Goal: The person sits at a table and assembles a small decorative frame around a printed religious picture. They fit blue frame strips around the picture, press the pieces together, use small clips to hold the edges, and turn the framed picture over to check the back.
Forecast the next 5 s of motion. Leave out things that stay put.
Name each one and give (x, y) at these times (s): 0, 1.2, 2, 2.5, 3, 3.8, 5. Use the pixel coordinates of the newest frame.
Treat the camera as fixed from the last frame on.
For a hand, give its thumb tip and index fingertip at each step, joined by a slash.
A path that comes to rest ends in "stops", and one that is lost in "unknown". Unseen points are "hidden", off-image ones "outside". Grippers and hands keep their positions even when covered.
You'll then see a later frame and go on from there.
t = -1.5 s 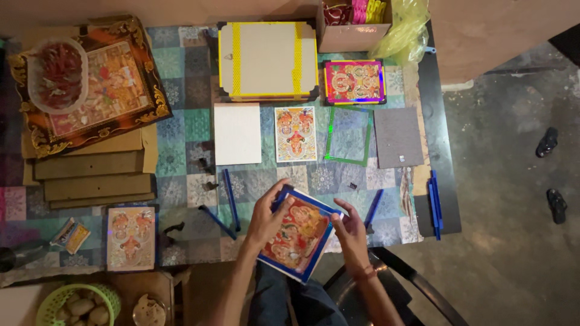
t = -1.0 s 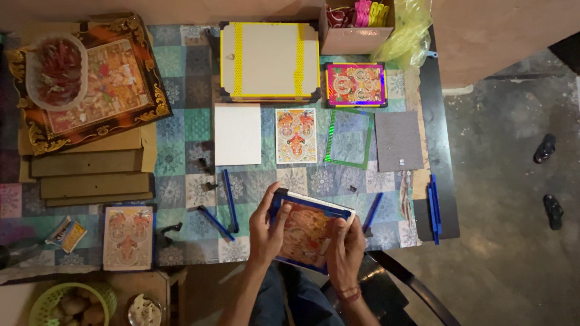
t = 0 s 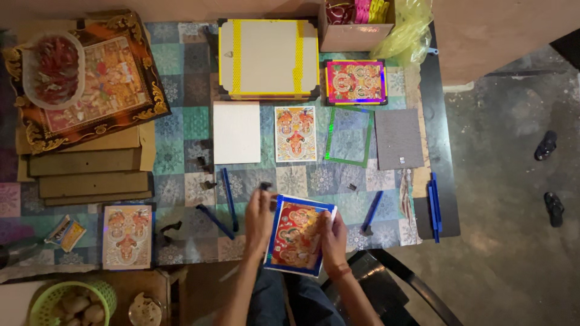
blue-bordered red religious picture with backing: (299, 235) (303, 215) stops
long blue frame strip with black corner: (262, 210) (228, 225) (182, 256) (232, 260) (300, 266) (297, 273) hidden
short blue frame strip with black corner: (216, 222) (216, 222) (205, 224) (296, 209) (354, 229) (365, 236) (314, 213)
left hand: (265, 185)/(270, 185) (235, 209)/(230, 195) (186, 235)/(184, 228) (267, 208)/(272, 197) (308, 215)/(313, 198) (314, 226)/(320, 209) (291, 214)/(292, 209)
right hand: (327, 209)/(319, 214) (370, 206)/(380, 208) (216, 222)/(215, 212) (304, 204)/(308, 201) (344, 222)/(355, 219) (342, 225)/(357, 220) (348, 217)/(347, 203)

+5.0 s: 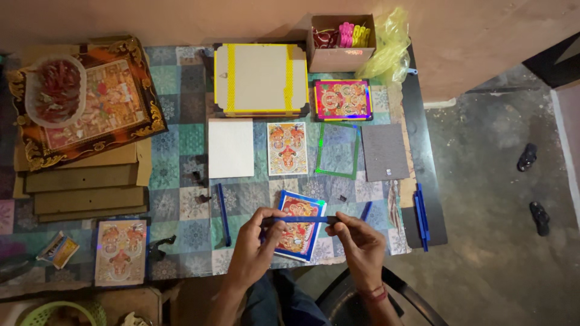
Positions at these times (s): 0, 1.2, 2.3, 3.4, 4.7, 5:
short blue frame strip with black corner: (304, 219) (304, 234) (305, 207) (311, 212) (300, 220) (284, 201)
left hand: (283, 224)/(285, 219) (301, 242)/(298, 233) (294, 224)/(287, 215) (306, 226)/(297, 219) (298, 227)/(294, 217) (267, 210)/(263, 202)
right hand: (338, 226)/(338, 212) (317, 228)/(316, 227) (323, 215)/(327, 209) (325, 209)/(318, 215) (310, 216)/(311, 224) (332, 224)/(338, 232)

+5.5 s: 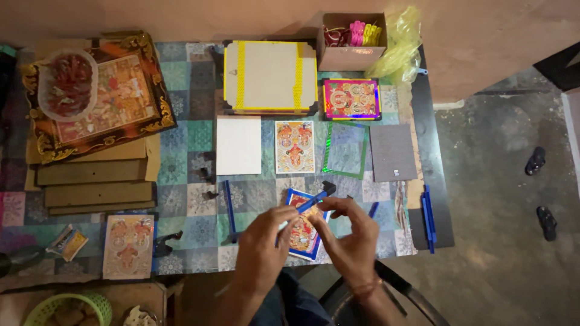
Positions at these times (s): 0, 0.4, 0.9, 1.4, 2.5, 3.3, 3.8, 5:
long blue frame strip with black corner: hidden hidden hidden hidden hidden hidden (264, 270) (241, 276)
short blue frame strip with black corner: (308, 205) (302, 205) (276, 197) (276, 199) (277, 207) (302, 217) (297, 226) (273, 232)
left hand: (296, 223)/(291, 212) (291, 226)/(286, 215) (265, 213)/(259, 205) (266, 213)/(260, 206) (267, 220)/(261, 213) (288, 222)/(286, 217) (294, 234)/(291, 225) (257, 236)/(257, 232)
right hand: (313, 216)/(324, 201) (313, 203)/(312, 205) (342, 260)/(346, 261) (359, 289)/(365, 291) (353, 225)/(343, 221) (322, 237)/(338, 209) (311, 234)/(306, 222) (392, 213)/(383, 213)

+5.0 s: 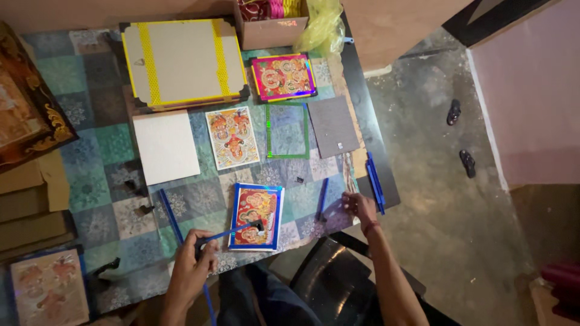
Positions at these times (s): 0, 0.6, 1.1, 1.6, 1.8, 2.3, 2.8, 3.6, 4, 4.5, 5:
long blue frame strip with black corner: (206, 288) (210, 285) (213, 282) (230, 271) (228, 272) (225, 272) (221, 258) (221, 208) (220, 193) stops
short blue frame strip with black corner: (232, 232) (237, 230) (240, 227) (252, 219) (252, 216) (255, 212) (245, 212) (247, 172) stops
left hand: (215, 241)/(214, 237) (219, 239)/(219, 236) (225, 235)/(221, 230) (245, 224)/(241, 217) (242, 224)/(235, 212) (241, 219)/(235, 202) (228, 213)/(227, 209) (230, 167)/(230, 162) (236, 195)/(229, 187) (244, 202)/(235, 191) (244, 201)/(236, 194)
right hand: (346, 185)/(337, 187) (338, 185)/(349, 199) (364, 189)/(353, 202) (258, 225)/(253, 214) (263, 218)/(258, 212) (266, 214)/(262, 210) (295, 202)/(293, 196) (277, 201)/(284, 192) (285, 206)/(292, 202) (283, 208)/(288, 206) (283, 206)/(285, 205)

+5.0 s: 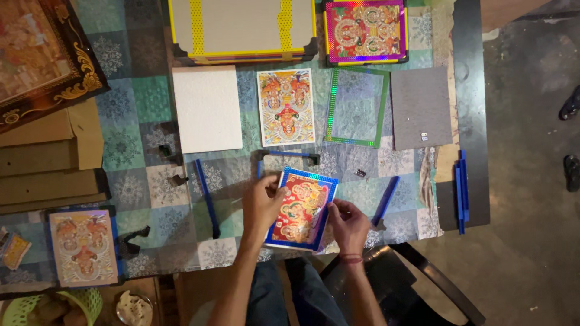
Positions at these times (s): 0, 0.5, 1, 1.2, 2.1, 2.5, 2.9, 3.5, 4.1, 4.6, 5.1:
blue-bordered red religious picture with backing: (302, 210) (299, 216) (296, 217) (295, 215) (291, 197) (290, 197) (291, 198) (292, 199) (292, 205) (300, 206) (303, 207)
long blue frame strip with black corner: (258, 177) (258, 177) (258, 177) (258, 177) (259, 193) (259, 193) (259, 195) (261, 196) (263, 193) (260, 190) (253, 176)
short blue frame strip with black corner: (291, 155) (291, 155) (291, 155) (291, 155) (293, 155) (292, 154) (291, 157) (291, 156) (283, 152) (275, 150) (277, 150)
left hand: (286, 187)/(278, 176) (280, 195)/(276, 186) (274, 198)/(273, 189) (273, 194)/(271, 186) (260, 149)/(265, 144) (260, 154)/(263, 148) (258, 161)/(261, 154) (256, 164)/(259, 157) (249, 162)/(251, 155) (241, 161)/(243, 154) (267, 199)/(262, 194)
right hand: (330, 201)/(333, 198) (335, 208)/(335, 201) (322, 218)/(325, 206) (320, 213)/(322, 201) (317, 200)/(322, 189) (316, 198)/(320, 188) (316, 200)/(320, 188) (317, 201)/(320, 189) (319, 203)/(320, 192) (328, 203)/(328, 192) (331, 207)/(331, 196)

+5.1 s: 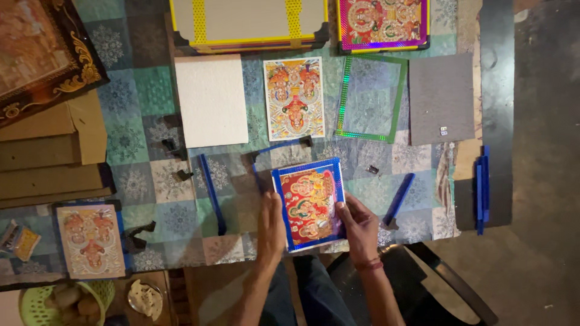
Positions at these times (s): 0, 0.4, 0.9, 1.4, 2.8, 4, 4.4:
blue-bordered red religious picture with backing: (311, 205) (306, 203) (304, 203) (299, 193) (315, 217) (335, 212) (333, 213)
long blue frame strip with black corner: (260, 185) (260, 185) (260, 185) (260, 185) (260, 185) (260, 185) (255, 203)
left hand: (274, 195)/(269, 189) (275, 196)/(285, 192) (273, 198)/(283, 194) (263, 199)/(272, 194) (278, 194)/(274, 182) (249, 165)/(242, 157) (258, 159)/(252, 151)
right hand: (340, 205)/(341, 192) (338, 207)/(343, 192) (338, 207)/(342, 192) (332, 222)/(327, 210) (339, 226)/(334, 223) (352, 221)/(352, 212) (351, 222)/(349, 213)

